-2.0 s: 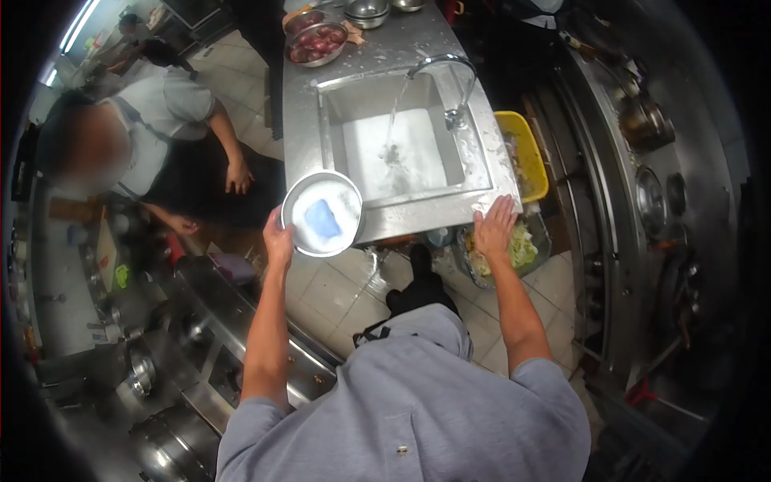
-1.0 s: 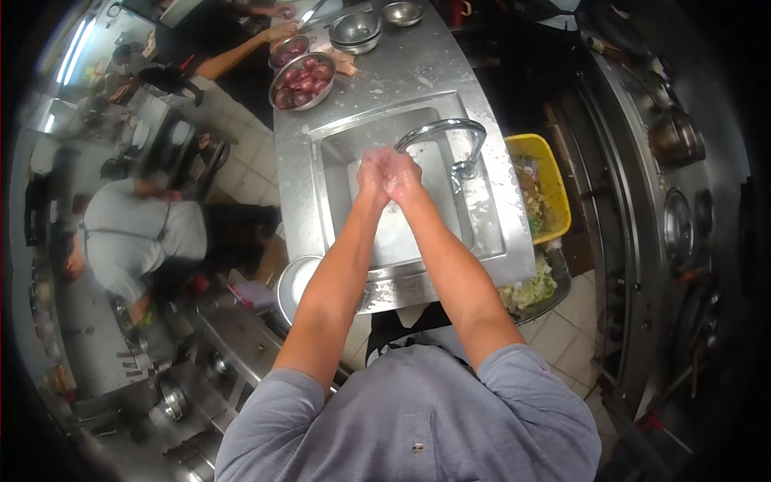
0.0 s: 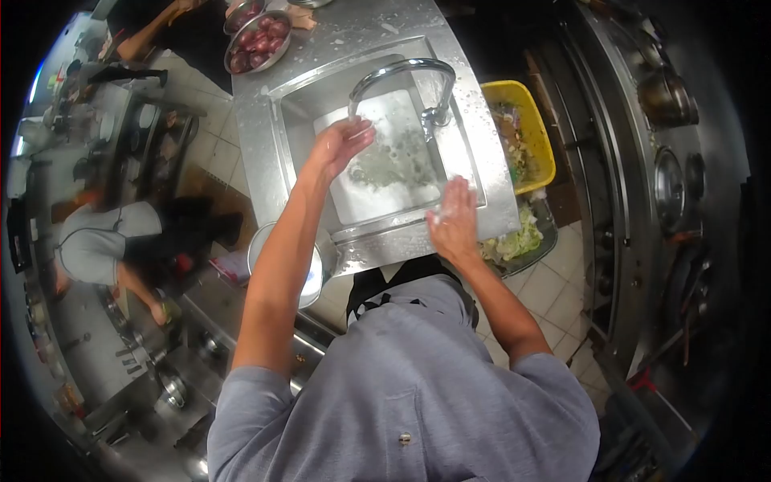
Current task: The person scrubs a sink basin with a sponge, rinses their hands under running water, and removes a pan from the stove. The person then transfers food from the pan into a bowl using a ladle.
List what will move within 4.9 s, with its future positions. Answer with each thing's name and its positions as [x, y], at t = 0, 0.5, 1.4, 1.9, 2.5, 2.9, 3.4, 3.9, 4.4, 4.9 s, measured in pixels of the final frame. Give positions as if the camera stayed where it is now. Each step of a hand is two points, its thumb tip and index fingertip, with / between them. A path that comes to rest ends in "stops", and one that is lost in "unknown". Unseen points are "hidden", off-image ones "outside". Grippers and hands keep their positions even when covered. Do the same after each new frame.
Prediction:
left hand: [350, 116]/[362, 118] [353, 130]/[361, 129] [364, 140]/[370, 141] [357, 137]/[363, 138] [351, 129]/[362, 127] [345, 99]/[357, 95] [389, 76]/[404, 74] [335, 84]/[352, 77] [347, 64]/[376, 60] [312, 128]/[320, 124]
right hand: [431, 211]/[452, 183] [467, 219]/[491, 199] [391, 215]/[399, 183] [460, 115]/[475, 90] [448, 71]/[441, 71] [364, 96]/[353, 98] [424, 83]/[413, 70] [363, 91]/[358, 89] [394, 65]/[388, 61] [487, 124]/[481, 121]

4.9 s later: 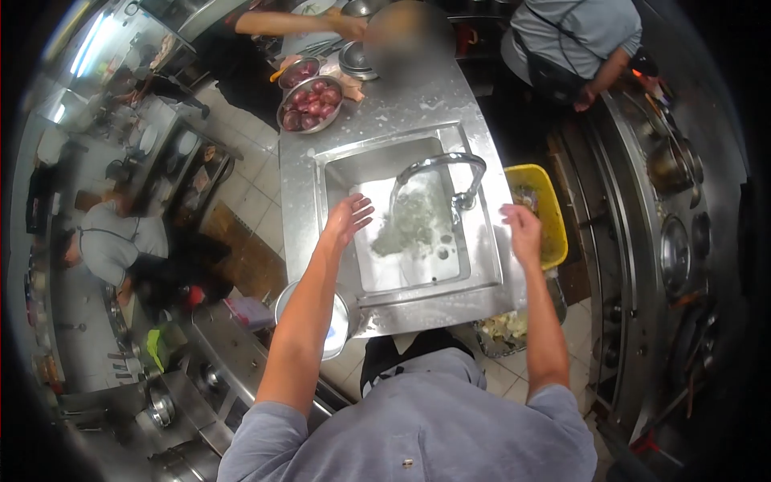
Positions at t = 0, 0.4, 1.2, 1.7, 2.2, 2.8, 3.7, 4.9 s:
left hand: [355, 198]/[361, 196] [364, 206]/[370, 210] [393, 191]/[403, 193] [394, 209]/[404, 208] [312, 215]/[320, 212] [395, 165]/[412, 163] [287, 268]/[289, 264] [285, 316]/[284, 314]
right hand: [508, 211]/[504, 207] [460, 142]/[464, 120] [471, 174]/[467, 153] [441, 274]/[441, 252] [362, 279]/[369, 263] [419, 167]/[410, 160] [477, 247]/[471, 244] [359, 300]/[354, 278]

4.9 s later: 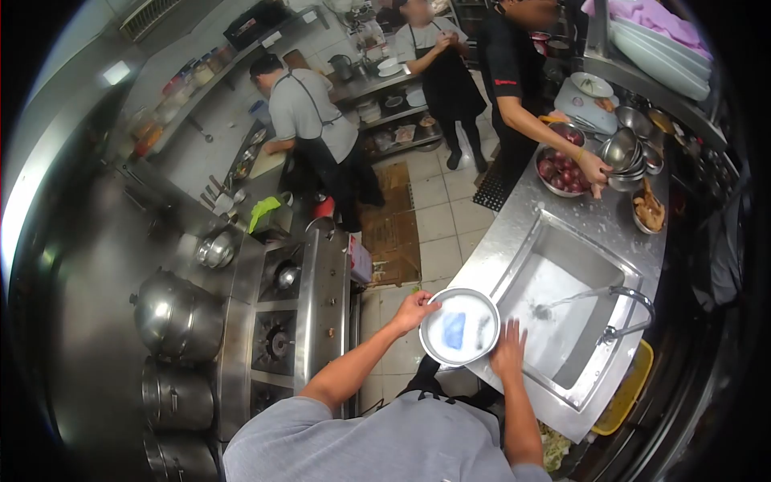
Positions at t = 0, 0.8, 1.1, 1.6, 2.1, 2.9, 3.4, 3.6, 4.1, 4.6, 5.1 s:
metal bowl of suds with blue sponge: [459, 327] [459, 327] [456, 323] [469, 323] [536, 357] [592, 408] stops
left hand: [440, 305]/[437, 301] [436, 307]/[440, 298] [432, 307]/[436, 297] [441, 322]/[451, 291] [512, 342]/[534, 319] [595, 286]/[597, 288] [546, 295]/[544, 295] [507, 289]/[507, 274] [500, 296]/[503, 275] stops
right hand: [495, 341]/[506, 323] [496, 336]/[504, 321] [553, 322]/[554, 322] [571, 277]/[564, 280] [565, 367]/[569, 372] [618, 421]/[617, 427] [594, 270]/[586, 268] [590, 267]/[584, 263] [532, 326]/[533, 323] [529, 325]/[528, 327] [535, 321]/[536, 323]

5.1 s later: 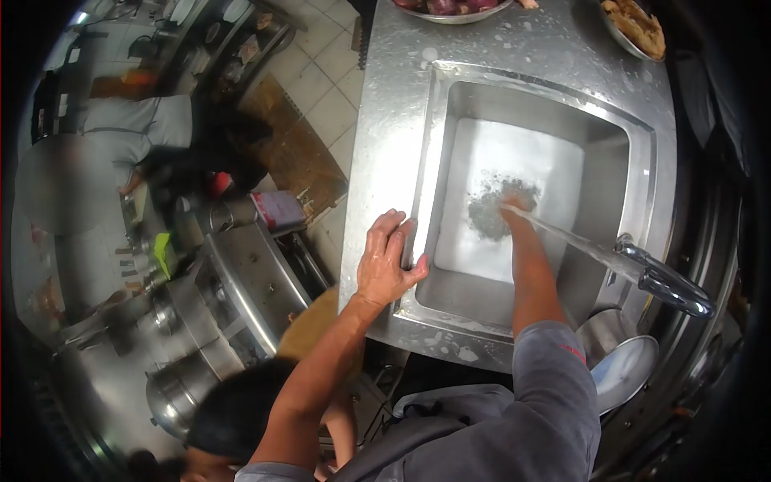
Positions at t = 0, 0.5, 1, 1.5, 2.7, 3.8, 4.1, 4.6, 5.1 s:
left hand: [420, 259]/[412, 224] [420, 259]/[412, 225] [421, 272]/[409, 238] [416, 269]/[402, 233] [443, 249]/[432, 223] [619, 260]/[617, 246] [577, 362]/[582, 350] [518, 417]/[522, 407] [517, 476]/[524, 473]
right hand: [503, 200]/[507, 201] [496, 207]/[497, 209] [580, 354]/[584, 348] [569, 306]/[573, 288] [515, 194]/[506, 194] [444, 434]/[441, 432] [422, 431]/[421, 428] [463, 460]/[461, 457] outside

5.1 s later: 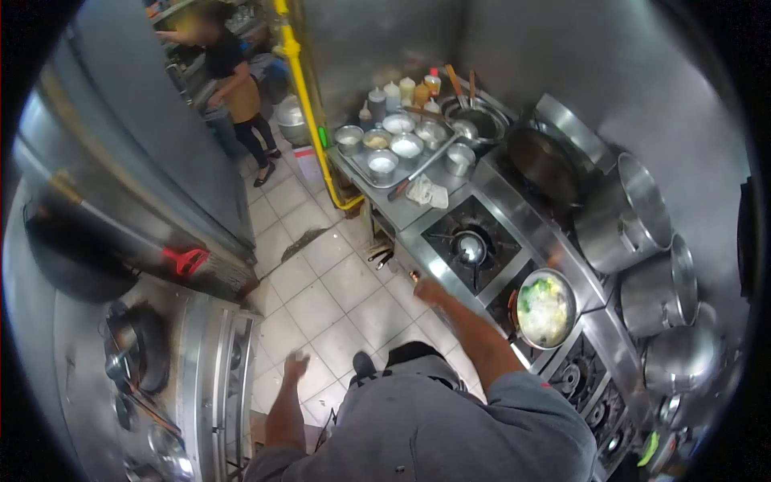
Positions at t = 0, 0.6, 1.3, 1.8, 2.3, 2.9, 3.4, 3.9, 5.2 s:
white cloth: [426, 192] [436, 192] [386, 216] [425, 199] stops
left hand: [308, 355]/[298, 352] [299, 266]/[293, 269] [392, 196]/[390, 206] [404, 181]/[417, 177] [342, 171]/[346, 169] [294, 192]/[293, 192] [282, 204]/[280, 206] [276, 182]/[277, 183] [284, 176]/[281, 180]
right hand: [415, 294]/[416, 295] [425, 196]/[421, 182] [388, 207]/[394, 204] [384, 226]/[392, 227] [399, 186]/[405, 185] [399, 183]/[408, 190] [369, 242]/[367, 243] [353, 228]/[354, 229] [338, 248]/[339, 251]

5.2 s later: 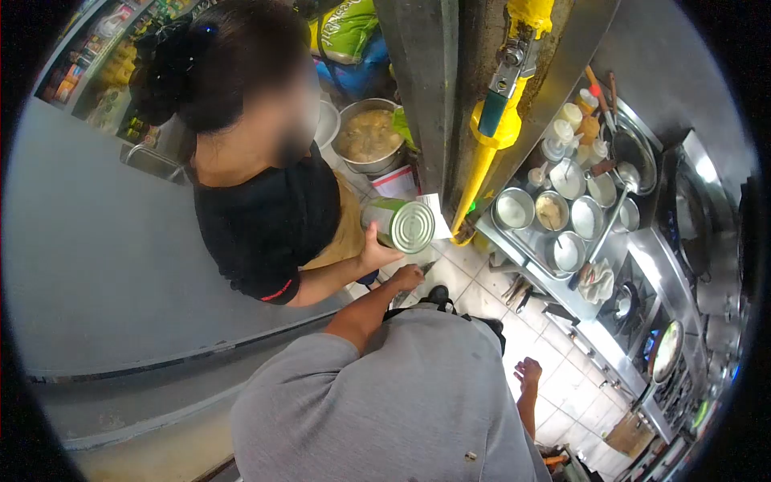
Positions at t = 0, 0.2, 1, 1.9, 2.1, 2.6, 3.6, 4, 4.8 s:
long-handled metal ladle: [606, 229] [606, 229] [606, 229] [606, 229] [606, 229] [606, 229] [638, 214] [684, 325] [587, 438]
left hand: [426, 278]/[420, 281] [421, 280]/[416, 281] [414, 273]/[408, 270] [446, 303]/[440, 297] [465, 306]/[461, 301] [575, 307]/[578, 296] [624, 294]/[623, 281] [637, 369]/[643, 359] [587, 396]/[592, 389]
right hand: [526, 359]/[524, 357] [523, 359]/[521, 357] [521, 357]/[519, 355] [545, 369]/[543, 367] [549, 382]/[547, 382] [543, 410]/[541, 408] [632, 342]/[630, 338] [665, 347]/[664, 341] [559, 455]/[554, 456]

